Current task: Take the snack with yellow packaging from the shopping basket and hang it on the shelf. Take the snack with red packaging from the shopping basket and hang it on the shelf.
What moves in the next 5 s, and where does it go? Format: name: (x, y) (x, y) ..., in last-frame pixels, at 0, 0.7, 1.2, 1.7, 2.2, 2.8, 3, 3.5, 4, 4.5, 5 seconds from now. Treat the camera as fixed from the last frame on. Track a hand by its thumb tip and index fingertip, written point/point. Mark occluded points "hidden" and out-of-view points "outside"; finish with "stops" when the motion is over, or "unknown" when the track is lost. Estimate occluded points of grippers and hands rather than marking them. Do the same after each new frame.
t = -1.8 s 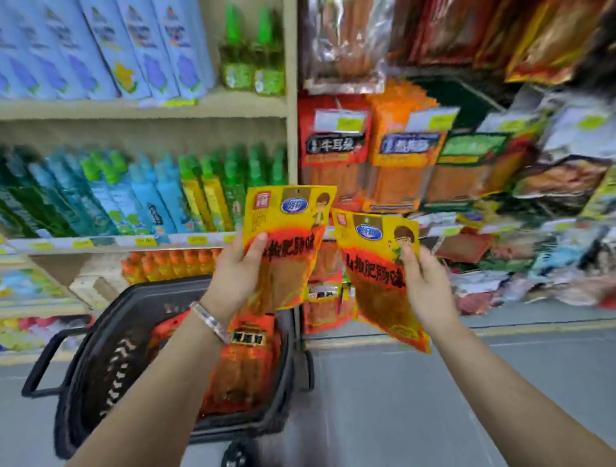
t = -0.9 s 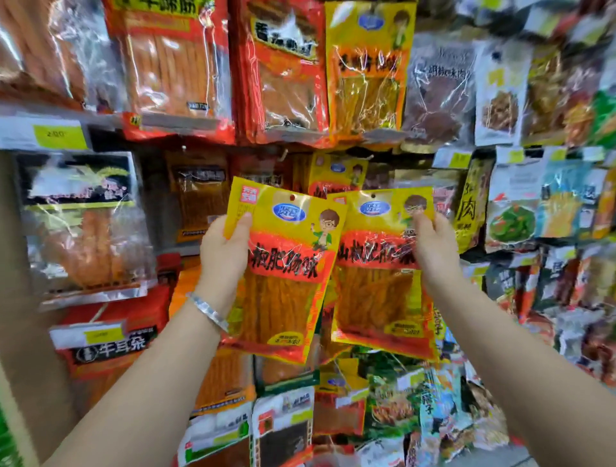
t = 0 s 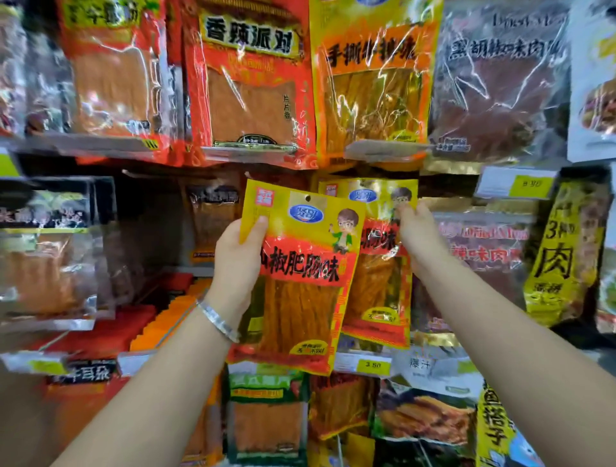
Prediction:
yellow snack packet: (295, 276) (360, 284) (383, 259) (384, 264) (352, 241) stops
yellow snack packet: (375, 262) (338, 278) (338, 278) (338, 278) hidden hidden hidden hidden hidden hidden hidden
left hand: (262, 215)/(272, 223) (322, 215)/(324, 203) (352, 201)/(345, 146) (351, 198)/(348, 142) (327, 306)/(342, 285) outside unknown
right hand: (402, 202)/(398, 206) (407, 203)/(395, 216) (409, 184)/(410, 202) (403, 182)/(399, 200) (385, 288)/(386, 272) outside outside outside outside outside outside

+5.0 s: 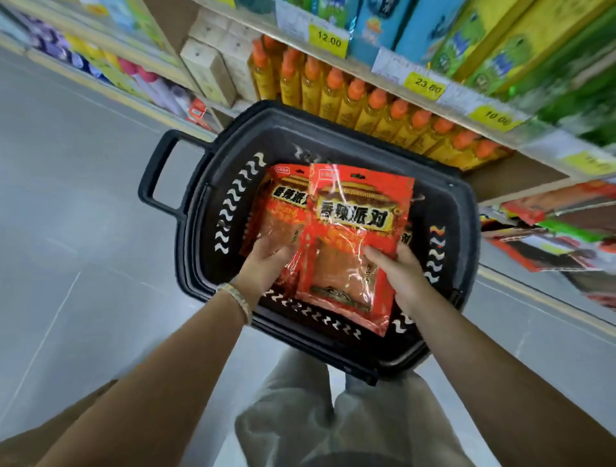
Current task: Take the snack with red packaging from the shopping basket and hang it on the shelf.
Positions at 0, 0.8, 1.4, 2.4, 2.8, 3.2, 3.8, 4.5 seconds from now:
red snack packet: (353, 246) (283, 250) (272, 236) hidden hidden hidden hidden hidden
left hand: (302, 240)/(288, 238) (273, 249)/(275, 247) (269, 218)/(271, 221) unknown
right hand: (361, 247)/(366, 239) (354, 258)/(385, 268) (366, 247)/(375, 237) unknown

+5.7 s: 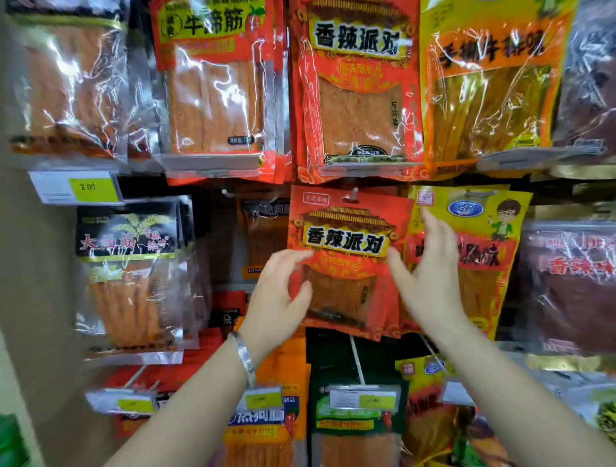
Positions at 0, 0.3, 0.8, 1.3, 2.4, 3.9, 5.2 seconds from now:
red snack packet: (345, 262) (344, 257) (337, 241) (331, 243) stops
left hand: (307, 281)/(316, 249) (312, 310)/(321, 267) (315, 298)/(320, 259) (298, 318)/(310, 297) unknown
right hand: (390, 248)/(419, 212) (358, 295)/(366, 257) (348, 265)/(354, 235) (337, 311)/(339, 299) unknown

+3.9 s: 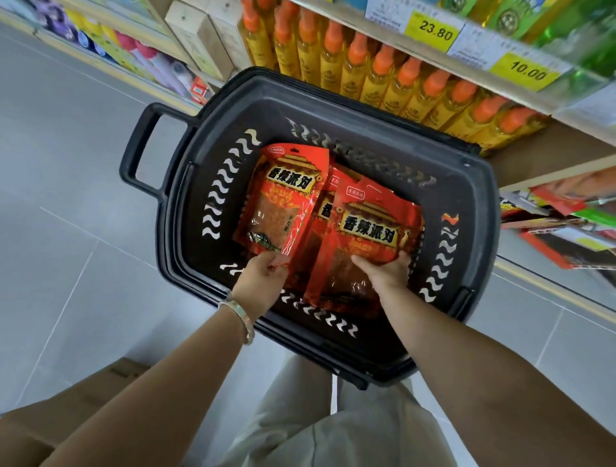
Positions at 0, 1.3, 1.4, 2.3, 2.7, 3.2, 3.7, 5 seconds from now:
red snack packet: (360, 250) (290, 236) (300, 229) hidden hidden hidden hidden hidden
red snack packet: hidden (366, 247) (382, 250) hidden hidden hidden hidden hidden
left hand: (283, 264)/(292, 258) (271, 206)/(277, 215) (276, 198)/(279, 206) unknown
right hand: (352, 255)/(392, 251) (378, 244)/(391, 240) (392, 244)/(400, 238) unknown

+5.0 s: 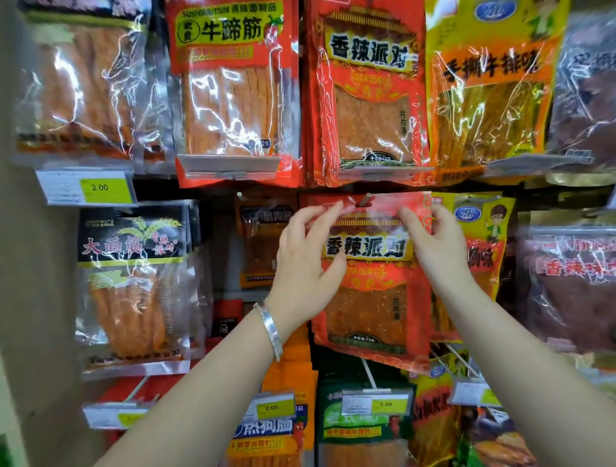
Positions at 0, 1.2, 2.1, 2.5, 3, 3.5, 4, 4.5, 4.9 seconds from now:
red snack packet: (371, 277) (338, 248) hidden hidden hidden hidden hidden hidden hidden
left hand: (342, 251)/(339, 199) (326, 304)/(319, 274) unknown
right hand: (401, 207)/(406, 217) (353, 273)/(353, 251) unknown

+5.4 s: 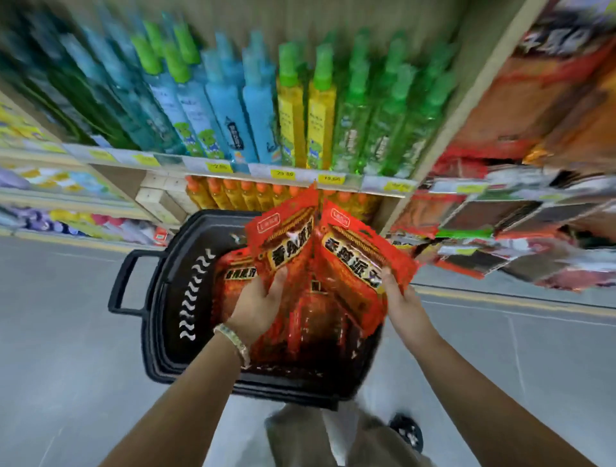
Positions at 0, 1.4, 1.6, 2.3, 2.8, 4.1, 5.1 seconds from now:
red snack packet: (284, 252) hidden hidden outside hidden outside outside

